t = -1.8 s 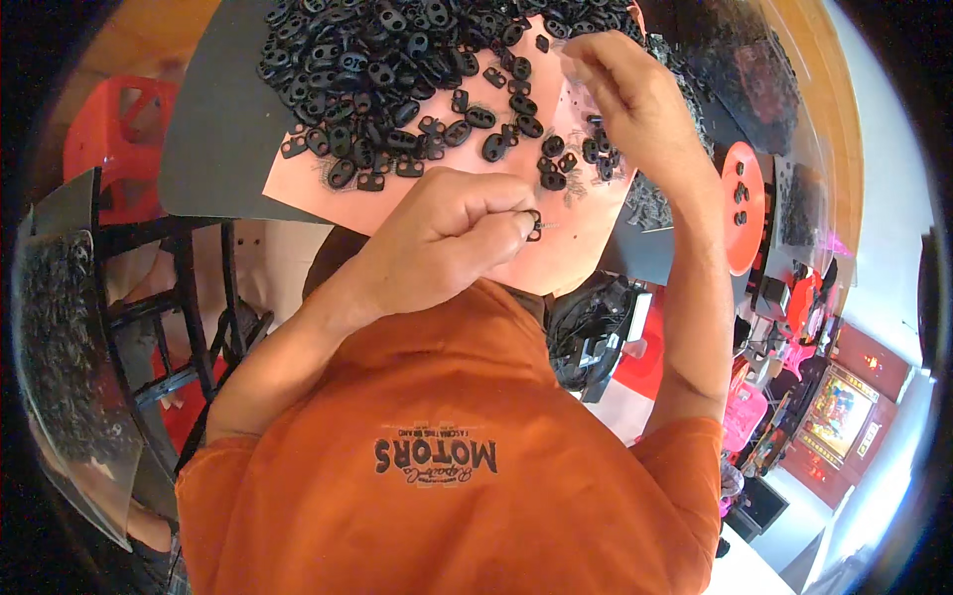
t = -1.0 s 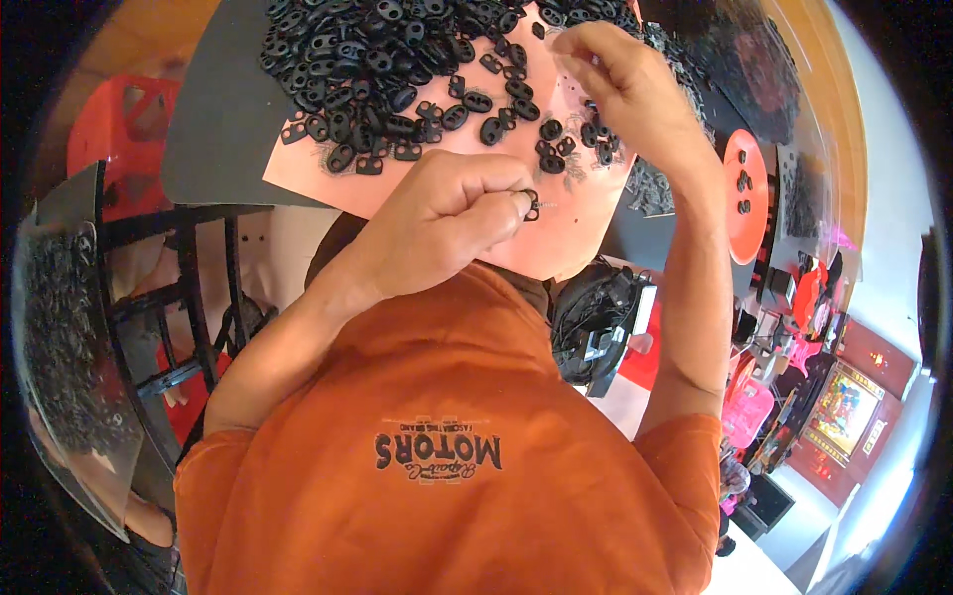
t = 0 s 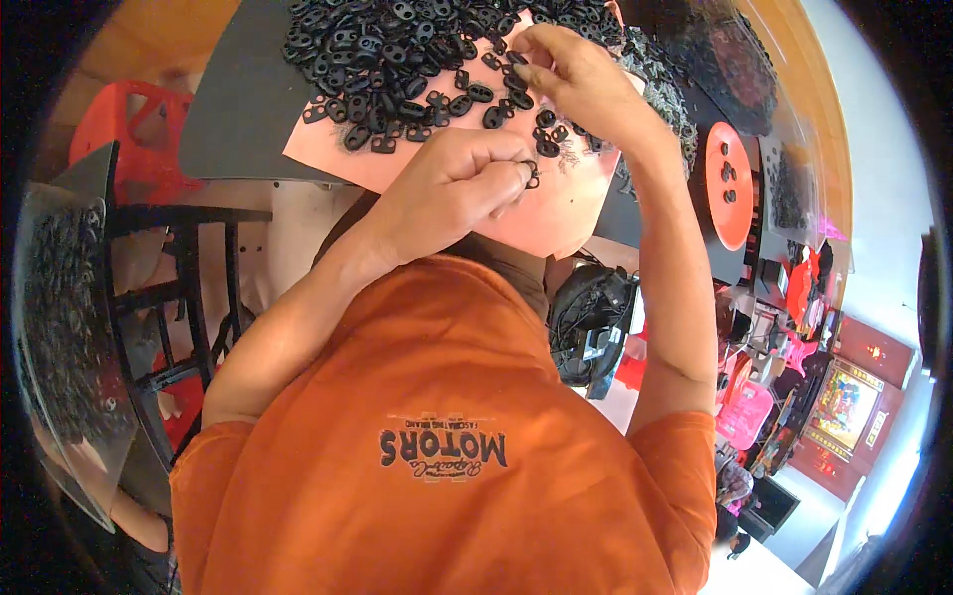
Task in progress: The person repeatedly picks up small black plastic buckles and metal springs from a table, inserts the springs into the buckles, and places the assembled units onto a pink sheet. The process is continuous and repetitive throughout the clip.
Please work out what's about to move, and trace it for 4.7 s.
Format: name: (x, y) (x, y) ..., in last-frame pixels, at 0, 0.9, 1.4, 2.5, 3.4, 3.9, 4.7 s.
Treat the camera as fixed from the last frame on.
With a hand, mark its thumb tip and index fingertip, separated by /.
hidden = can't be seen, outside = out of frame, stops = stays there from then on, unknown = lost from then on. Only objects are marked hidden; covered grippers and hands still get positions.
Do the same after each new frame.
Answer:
black plastic buckle insert: (530, 174) (529, 176) (510, 140) (519, 159) (528, 159) (524, 156) (533, 164)
black oval buckle housing: (517, 58) (512, 56) hidden (557, 139) (541, 148) (536, 147) (531, 171)
left hand: (525, 174)/(519, 197) (522, 175)/(517, 201) (494, 134)/(502, 166) (511, 148)/(510, 177) (532, 164)/(536, 180) (528, 159)/(528, 178) (522, 141)/(519, 184)
right hand: (524, 63)/(526, 48) (519, 56)/(533, 61) (522, 112)/(515, 128) (568, 113)/(553, 147) (542, 131)/(546, 158) (540, 136)/(545, 159) (520, 196)/(537, 144)

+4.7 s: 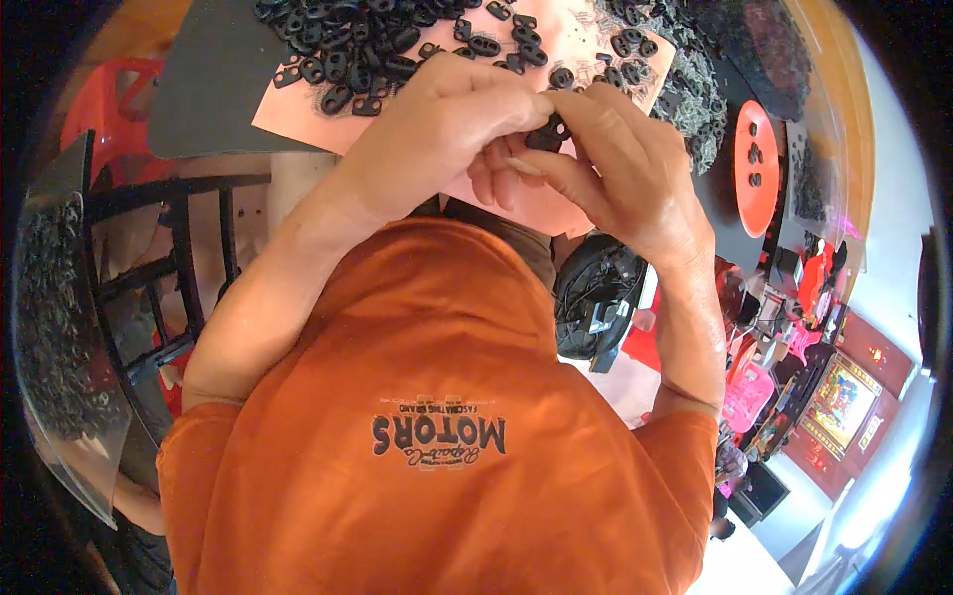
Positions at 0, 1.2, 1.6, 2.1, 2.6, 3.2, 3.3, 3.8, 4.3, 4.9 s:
black plastic buckle insert: (548, 128) hidden hidden hidden (548, 139) (549, 152) (545, 153) hidden hidden (543, 163)
black oval buckle housing: (545, 138) hidden hidden (516, 160) (549, 148) (547, 162) (546, 159) (545, 177) (565, 192) (539, 174)
left hand: (535, 100)/(529, 150) (486, 129)/(481, 166) (482, 132)/(488, 166) (496, 128)/(506, 156) (527, 125)/(522, 159) (536, 140)/(516, 171) (529, 140)/(521, 171) (540, 154)/(508, 185) (570, 211)/(531, 181) (538, 147)/(528, 179)
right hand: (530, 164)/(553, 105) (492, 206)/(543, 174) (507, 196)/(554, 170) (539, 153)/(543, 153) (533, 189)/(571, 119) (535, 180)/(559, 144) (530, 179)/(557, 149) (566, 158)/(556, 173) (584, 164)/(563, 206) (530, 190)/(560, 144)

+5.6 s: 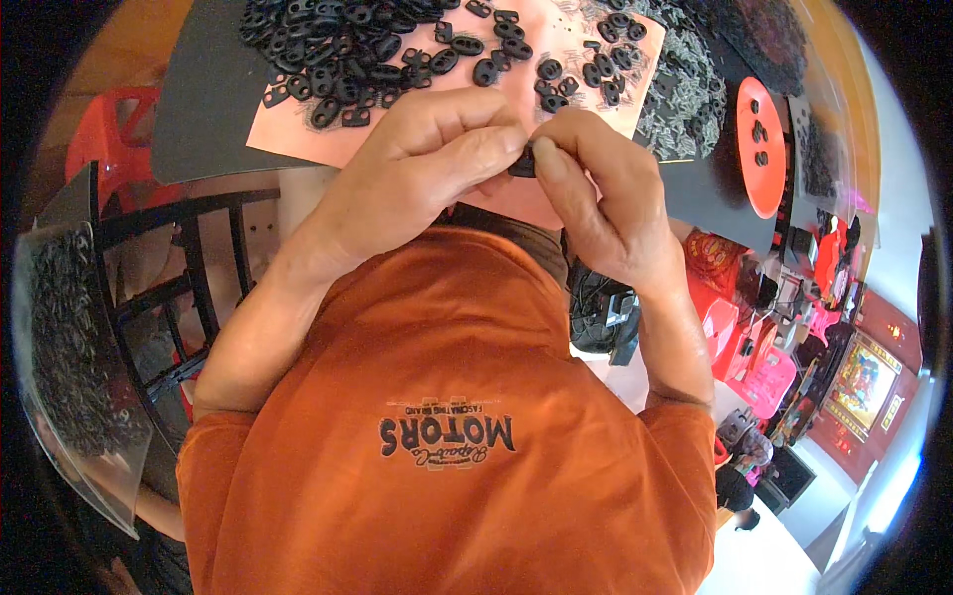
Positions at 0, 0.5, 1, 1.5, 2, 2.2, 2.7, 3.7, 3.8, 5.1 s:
black oval buckle housing: (523, 164) (531, 162) (522, 161) (515, 165) (548, 180) (531, 167) (742, 145) hidden hidden hidden
black plastic buckle insert: (506, 16) (506, 16) (506, 16) (506, 16) (506, 16) (506, 16) (506, 16) (507, 10) (507, 11) (494, 45)
left hand: (528, 132)/(512, 173) (514, 153)/(480, 191) (510, 137)/(500, 179) (507, 140)/(507, 174) (537, 165)/(524, 156) (554, 191)/(543, 144) (554, 187)/(517, 161) (542, 164)/(495, 175) (541, 163)/(494, 175) (488, 51)/(485, 93)
right hand: (535, 161)/(538, 144) (548, 149)/(542, 161) (534, 194)/(557, 194) (510, 178)/(551, 165) (547, 147)/(536, 180) (560, 152)/(531, 190) (762, 141)/(740, 159) (519, 21)/(532, 13) (511, 13)/(524, 5) (517, 108)/(517, 64)

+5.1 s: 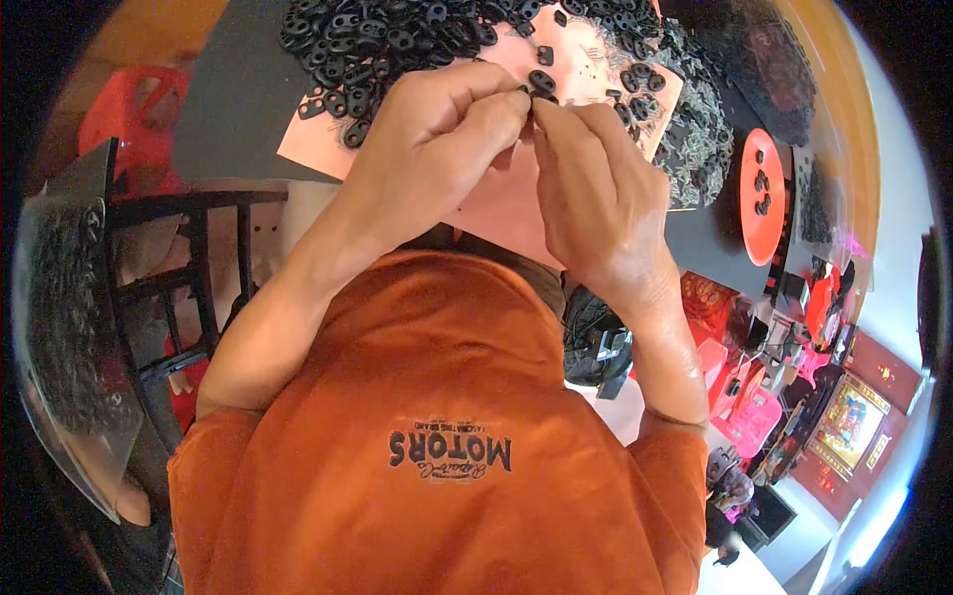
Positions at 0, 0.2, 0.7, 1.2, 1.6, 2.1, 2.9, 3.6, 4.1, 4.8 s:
black plastic buckle insert: (526, 92) (532, 125) (534, 167) (539, 168) (539, 175) (539, 177) (535, 174) (536, 139) (536, 141) (536, 150)
small metal spring: hidden hidden hidden hidden hidden hidden hidden (552, 92) (550, 121) hidden
left hand: (521, 99)/(511, 137) (521, 129)/(515, 159) (523, 184)/(515, 182) (528, 173)/(491, 189) (523, 180)/(508, 193) (522, 184)/(508, 192) (522, 181)/(506, 190) (534, 141)/(548, 152) (529, 144)/(540, 154) (527, 153)/(552, 137)
right hand: (539, 154)/(545, 113) (547, 160)/(554, 133) (544, 183)/(555, 174) (544, 39)/(554, 34) (549, 37)/(554, 32) (556, 35)/(554, 28) (539, 35)/(548, 31) (567, 93)/(563, 89) (564, 113)/(557, 125) (544, 132)/(550, 148)

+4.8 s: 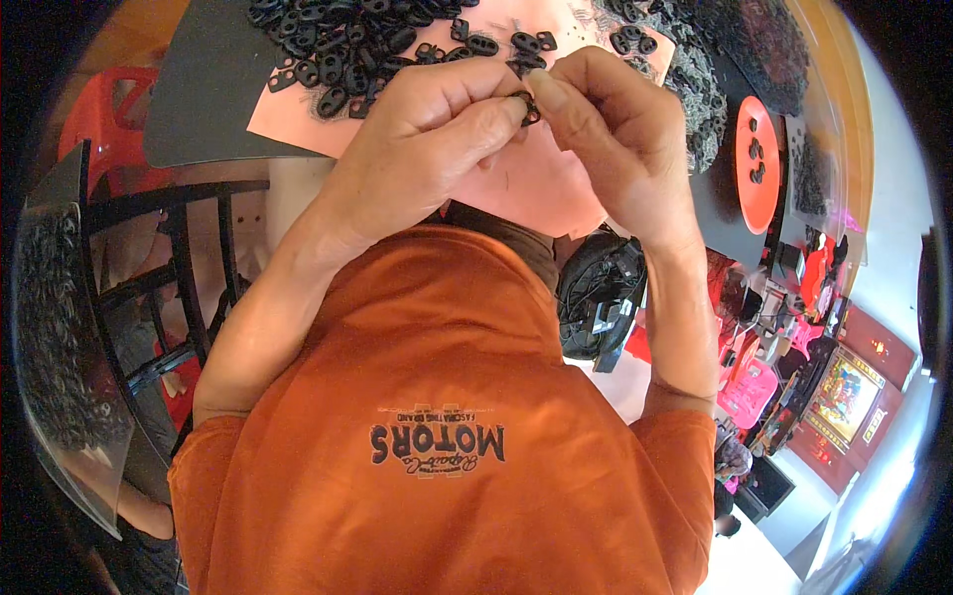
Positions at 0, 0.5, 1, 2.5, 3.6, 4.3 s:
black plastic buckle insert: (527, 109) (529, 118) (525, 137) (526, 138) (515, 109) (511, 110)
black oval buckle housing: (481, 45) (481, 45) (481, 45) (494, 29) (547, 95) (543, 96)
left hand: (518, 112)/(544, 96) (520, 120)/(530, 132) (512, 140)/(526, 147) (502, 139)/(493, 159) (502, 99)/(503, 133) (499, 113)/(496, 143)
right hand: (536, 89)/(542, 108) (554, 117)/(552, 110) (539, 131)/(542, 124) (513, 25)/(541, 23) (554, 57)/(533, 88) (545, 66)/(536, 93)

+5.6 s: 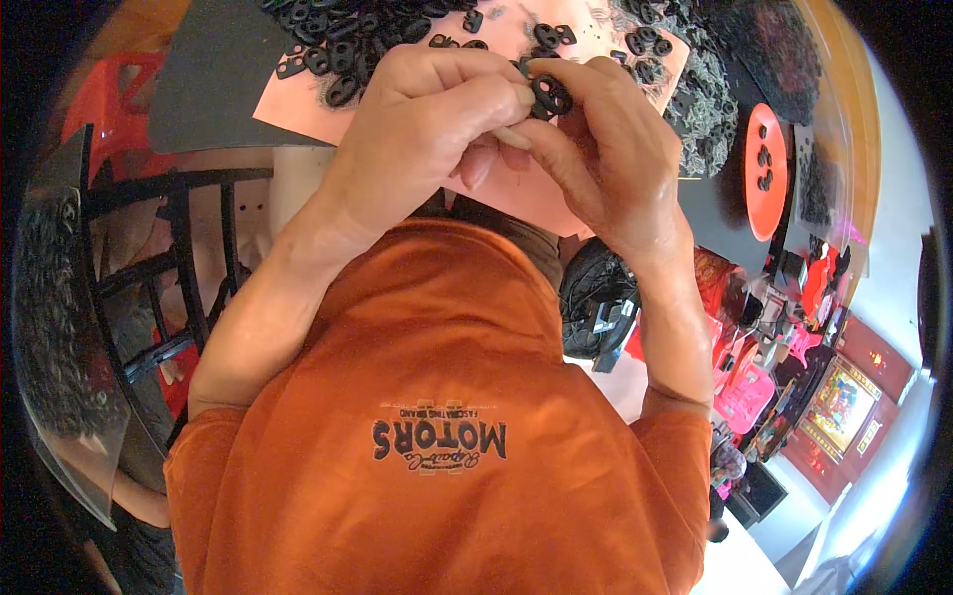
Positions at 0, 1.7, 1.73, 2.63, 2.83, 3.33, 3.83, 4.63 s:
black plastic buckle insert: (542, 97) hidden hidden (538, 143) hidden hidden hidden hidden
black oval buckle housing: (552, 95) hidden hidden (542, 148) (572, 148) hidden hidden hidden
black plastic buckle insert: (564, 33) (564, 33) (564, 33) (564, 33) (564, 33) (564, 33) (560, 34) (499, 71)
left hand: (515, 86)/(527, 124) (521, 113)/(477, 146) (520, 111)/(475, 144) (525, 119)/(506, 161) (545, 132)/(531, 160) (549, 146)/(527, 175) (535, 141)/(512, 167) (477, 60)/(476, 108)
right hand: (515, 133)/(542, 83) (490, 171)/(539, 139) (490, 172)/(541, 139) (527, 175)/(549, 135) (566, 159)/(584, 129) (771, 154)/(765, 155) (576, 55)/(572, 35) (522, 111)/(537, 104)

